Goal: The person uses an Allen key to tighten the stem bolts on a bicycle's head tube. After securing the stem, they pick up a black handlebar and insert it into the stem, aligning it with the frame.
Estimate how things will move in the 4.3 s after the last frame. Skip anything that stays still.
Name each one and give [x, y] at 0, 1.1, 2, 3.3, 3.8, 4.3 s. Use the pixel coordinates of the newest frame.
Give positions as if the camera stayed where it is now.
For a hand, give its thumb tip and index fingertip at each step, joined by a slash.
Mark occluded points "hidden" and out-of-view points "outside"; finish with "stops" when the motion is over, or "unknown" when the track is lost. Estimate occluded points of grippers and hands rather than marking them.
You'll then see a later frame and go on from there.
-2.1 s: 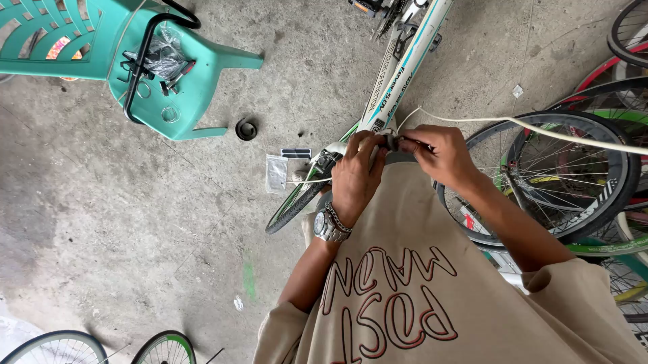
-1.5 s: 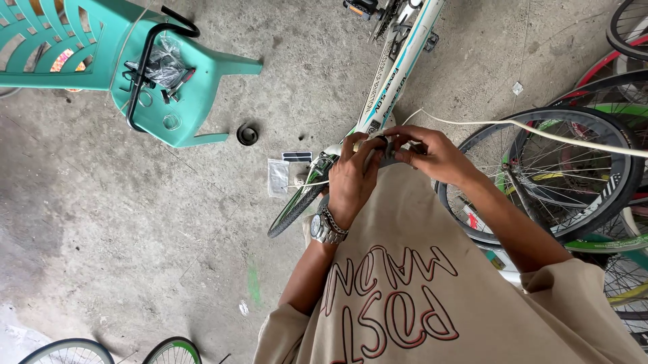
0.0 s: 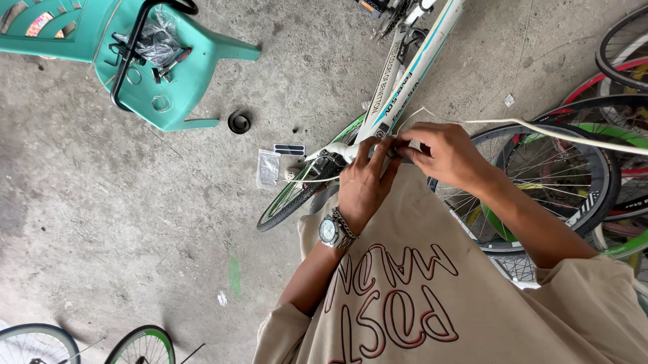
silver L-shaped Allen key: hidden hidden [435, 112] [425, 123] [432, 131] [429, 138]
white bicycle with green rims: [398, 91] [388, 98] [393, 92] [382, 107] [395, 81] [393, 91]
left hand: [397, 160]/[391, 139] [392, 161]/[388, 136] [393, 160]/[394, 138] [415, 142]/[408, 118] [402, 150]/[406, 128] [398, 152]/[397, 140]
right hand: [401, 152]/[398, 143] [403, 152]/[397, 143] [435, 120]/[408, 108] [435, 83]/[412, 63] [449, 116]/[443, 103] [440, 156]/[457, 167]

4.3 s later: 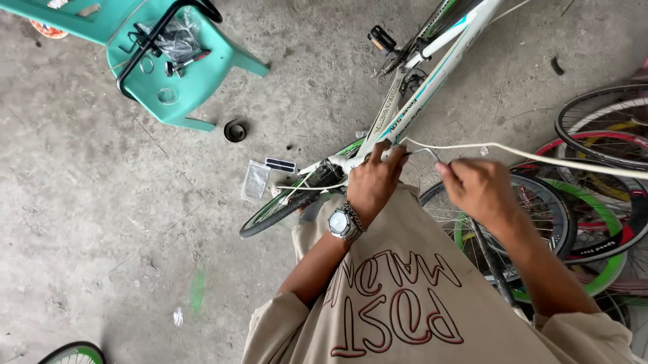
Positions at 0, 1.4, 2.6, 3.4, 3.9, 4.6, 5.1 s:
silver L-shaped Allen key: [431, 153] [419, 153] [426, 171] [428, 162] [430, 161] hidden hidden
white bicycle with green rims: [407, 106] [396, 117] [399, 113] [394, 113] [392, 112] [400, 107] [384, 121]
left hand: [405, 160]/[404, 151] [405, 167]/[405, 149] [404, 167]/[401, 146] [406, 167]/[404, 148] [404, 166]/[399, 144] [406, 161]/[402, 142] [409, 157]/[408, 138]
right hand: [440, 169]/[454, 182] [404, 176]/[432, 168] [439, 199]/[443, 184] [439, 142]/[433, 138] [431, 179]/[434, 156] [410, 162]/[407, 151] unknown

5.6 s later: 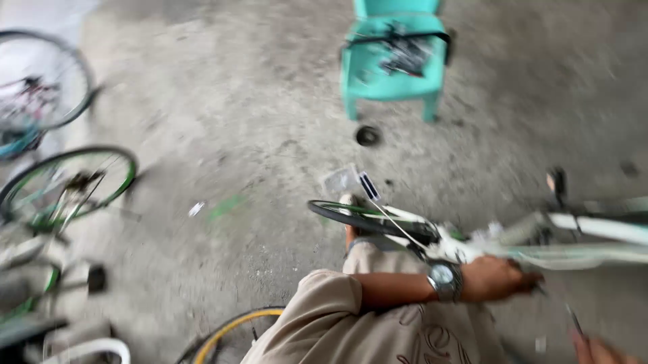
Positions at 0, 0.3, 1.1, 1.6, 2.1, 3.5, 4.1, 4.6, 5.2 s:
silver L-shaped Allen key: [573, 318] [564, 313] [569, 309] [572, 306] [556, 307] [573, 309] [562, 315] [565, 307] [569, 298]
white bicycle with green rims: [537, 245] [578, 242] [575, 259] [573, 261] [571, 261] [566, 259] [565, 258] [561, 257] [558, 255]
left hand: [533, 292]/[538, 276] [531, 294]/[538, 278] [510, 287]/[541, 276] [535, 292]/[547, 277] [535, 293]/[545, 278] [535, 292]/[545, 275] [531, 292]/[544, 275] [517, 295]/[537, 268] [499, 294]/[526, 265]
right hand: [574, 336]/[581, 342] [555, 324]/[556, 351] [542, 314]/[563, 306] [592, 304]/[597, 321] [551, 319]/[554, 352] [610, 316]/[601, 328] outside/[586, 329] [556, 275]/[580, 314] [581, 291]/[585, 277]

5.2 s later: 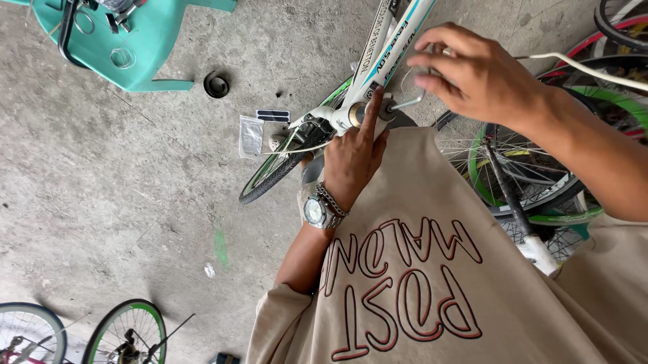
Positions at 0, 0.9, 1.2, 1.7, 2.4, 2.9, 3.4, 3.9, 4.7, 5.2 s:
silver L-shaped Allen key: [417, 97] [425, 107] [429, 108] [421, 120] [442, 91] [423, 96] [424, 95] [428, 105] [412, 116] [418, 85]
white bicycle with green rims: [390, 51] [356, 57] [355, 56] [356, 53] [353, 56] [346, 63] [348, 72] [349, 76] [368, 36] [369, 37]
left hand: [388, 134]/[376, 94] [384, 149]/[368, 134] [383, 150]/[367, 139] [384, 148]/[366, 137] [383, 148]/[365, 134] [387, 144]/[367, 130] [386, 144]/[368, 130] [384, 145]/[365, 135] [380, 145]/[363, 128] [378, 143]/[363, 124]
right hand: [418, 82]/[412, 61] [431, 103]/[432, 130] [448, 116]/[443, 101] [444, 128]/[424, 108] [439, 83]/[448, 68] [429, 68]/[425, 61] [432, 80]/[423, 52] [449, 102]/[461, 96] [425, 143]/[402, 131] [414, 68]/[402, 45]

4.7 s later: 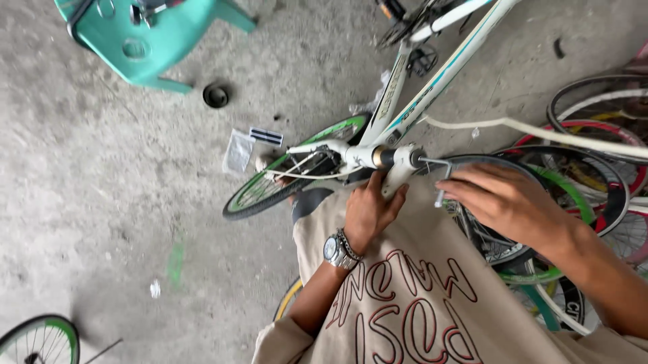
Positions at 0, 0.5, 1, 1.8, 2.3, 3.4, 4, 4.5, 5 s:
silver L-shaped Allen key: [447, 172] [452, 146] [451, 161] [446, 175] [439, 177] [450, 163] [456, 165] [460, 166] [453, 166]
white bicycle with green rims: [410, 96] [412, 97] [410, 102] [403, 105] [412, 104] [415, 101] [426, 91] stops
left hand: [404, 190]/[387, 171] [404, 188]/[389, 168] [405, 188]/[388, 167] [405, 188]/[410, 145] [432, 158]/[423, 142] [426, 160]/[418, 132] [419, 163]/[409, 158] [420, 161]/[418, 143] [406, 165]/[408, 146]
right hand: [453, 196]/[438, 183] [452, 132]/[444, 111] [458, 181]/[473, 190] [447, 199]/[436, 182] [447, 194]/[434, 180] [460, 187]/[461, 173] [409, 141]/[413, 138] [474, 176]/[472, 170] [418, 152]/[415, 149]

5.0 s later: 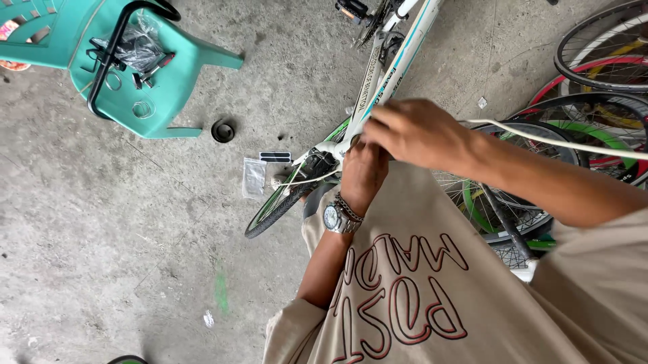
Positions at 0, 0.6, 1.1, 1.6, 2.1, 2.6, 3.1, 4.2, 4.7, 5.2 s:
silver L-shaped Allen key: [422, 138] [415, 140] [413, 141] [404, 140] [393, 138] [392, 134] [394, 136] [384, 136] stops
white bicycle with green rims: [383, 79] [378, 85] [378, 83] [377, 83] [381, 86] [371, 88] [383, 87] [335, 89] [332, 90] [326, 85]
left hand: [381, 148]/[378, 129] [388, 143]/[382, 130] [391, 142]/[381, 122] [385, 151]/[377, 123] [327, 190]/[309, 176] [317, 200]/[312, 192] [317, 189]/[312, 186] [357, 183]/[337, 157] [394, 167]/[377, 117] [395, 173]/[377, 124]
right hand: [380, 132]/[375, 130] [449, 153]/[447, 151] [462, 142]/[434, 147] [384, 162]/[397, 147] [393, 171]/[393, 149] [382, 165]/[393, 141] [381, 159]/[407, 142] [374, 172]/[401, 151] [373, 173]/[397, 150] [375, 175]/[401, 154]

